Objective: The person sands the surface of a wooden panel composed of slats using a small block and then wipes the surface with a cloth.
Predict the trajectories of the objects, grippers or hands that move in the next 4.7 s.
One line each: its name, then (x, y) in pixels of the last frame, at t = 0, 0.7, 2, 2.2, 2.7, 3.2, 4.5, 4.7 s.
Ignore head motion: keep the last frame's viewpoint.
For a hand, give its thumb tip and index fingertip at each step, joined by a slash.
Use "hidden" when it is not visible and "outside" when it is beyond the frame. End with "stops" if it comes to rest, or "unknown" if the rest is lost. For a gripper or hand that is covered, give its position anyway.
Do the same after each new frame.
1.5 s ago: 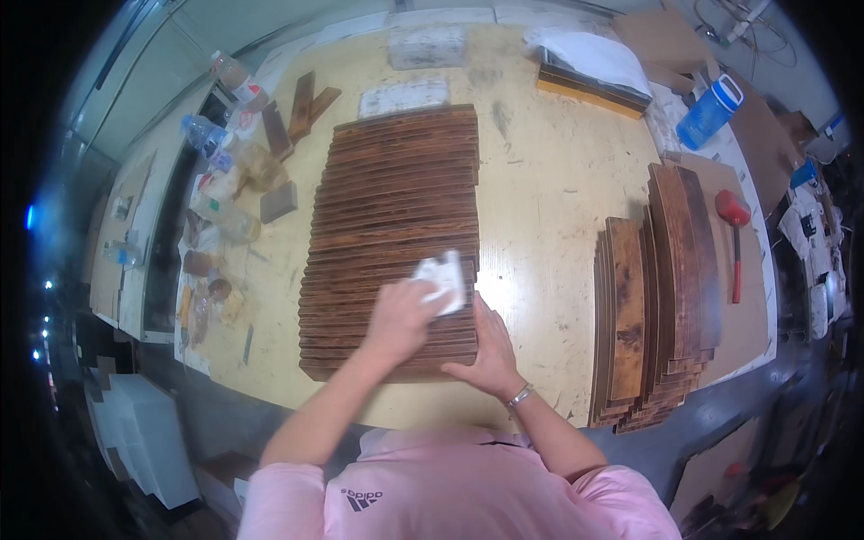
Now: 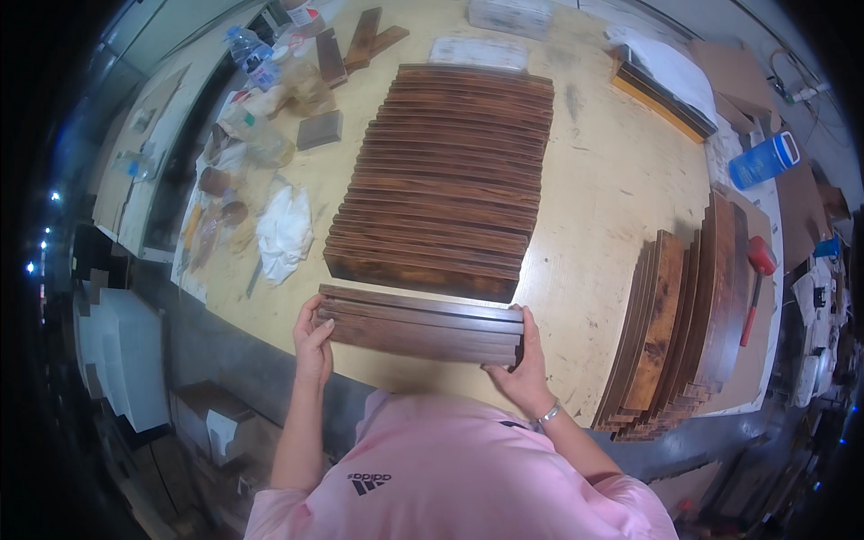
small yellow sanding block: (243, 239) (243, 239) (243, 239) (243, 239) (243, 239) (243, 239) (331, 272) (303, 258)
left hand: (332, 323)/(323, 293) (335, 301)/(337, 286) (348, 294)/(338, 275) (348, 298)/(335, 280) (283, 302)/(276, 290) (252, 233)/(246, 216) (309, 272)/(321, 259) (304, 267)/(313, 253)
right hand: (487, 362)/(524, 305) (490, 359)/(513, 303) (497, 315)/(532, 276) (496, 317)/(531, 280) (438, 309)/(466, 258) (443, 303)/(467, 255) unknown

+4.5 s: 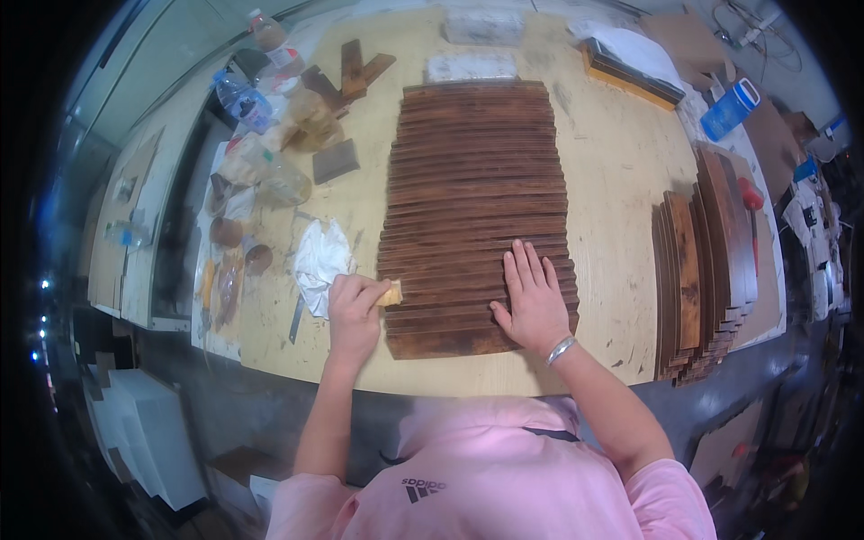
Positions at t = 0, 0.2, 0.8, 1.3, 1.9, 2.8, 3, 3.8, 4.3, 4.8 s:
small yellow sanding block: (389, 293) (356, 285) (354, 271) (421, 276) (411, 247) (418, 235) (350, 241) (588, 216) (542, 200) (295, 238)
left hand: (360, 300)/(373, 284) (354, 296)/(362, 279) (356, 281)/(364, 264) (394, 274)/(402, 258) (389, 251)/(393, 233) (389, 247)/(399, 230) (350, 251)/(356, 235) (555, 225)/(567, 216) (511, 211)/(525, 202) (302, 257)/(290, 240)

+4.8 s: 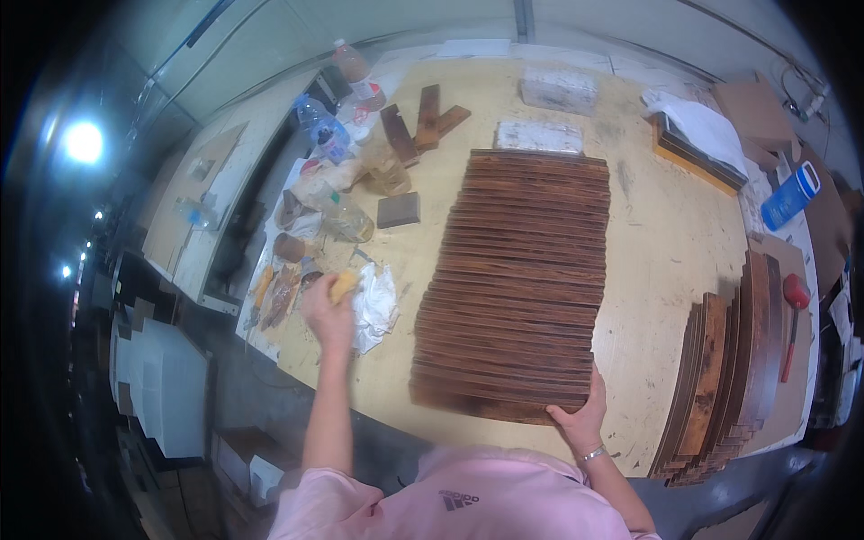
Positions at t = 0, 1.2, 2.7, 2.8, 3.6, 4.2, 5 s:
white cloth: (374, 305) (472, 345) (393, 332) stops
small yellow sanding block: (344, 283) (326, 323) (498, 347) (520, 351) (513, 342) (572, 349) (354, 295)
left hand: (351, 295)/(342, 279) (451, 354)/(476, 349) (468, 341)/(473, 322) (491, 346)/(499, 327) (471, 331)/(479, 319) (531, 345)/(541, 330) (345, 307)/(334, 282)

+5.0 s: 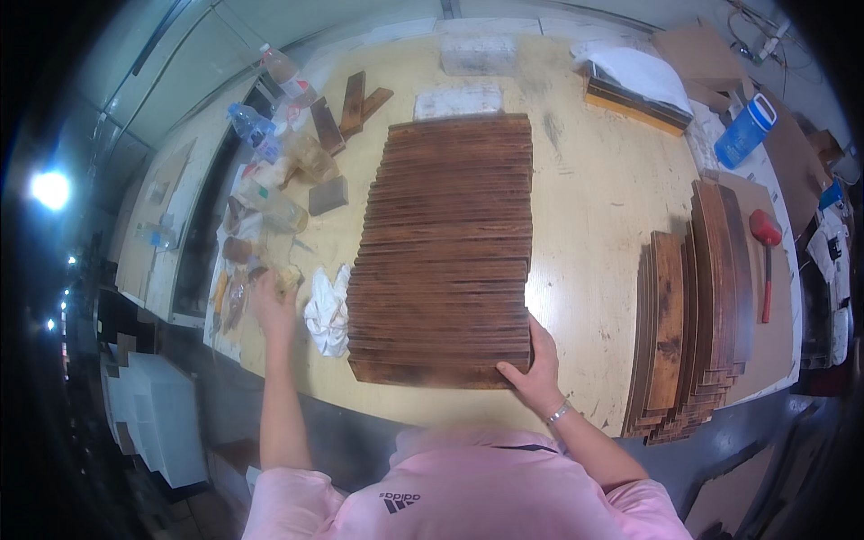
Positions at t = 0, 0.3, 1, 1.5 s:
white cloth: (328, 310) (336, 309) (460, 256) (557, 296)
small yellow sanding block: (286, 278) (304, 283) stops
left hand: (291, 295)/(278, 272) (333, 316)/(334, 292) (454, 281)/(470, 267) (544, 314)/(567, 305)
right hand: (496, 366)/(533, 310) (509, 306)/(547, 267) (502, 294)/(536, 255) (493, 384)/(516, 319)

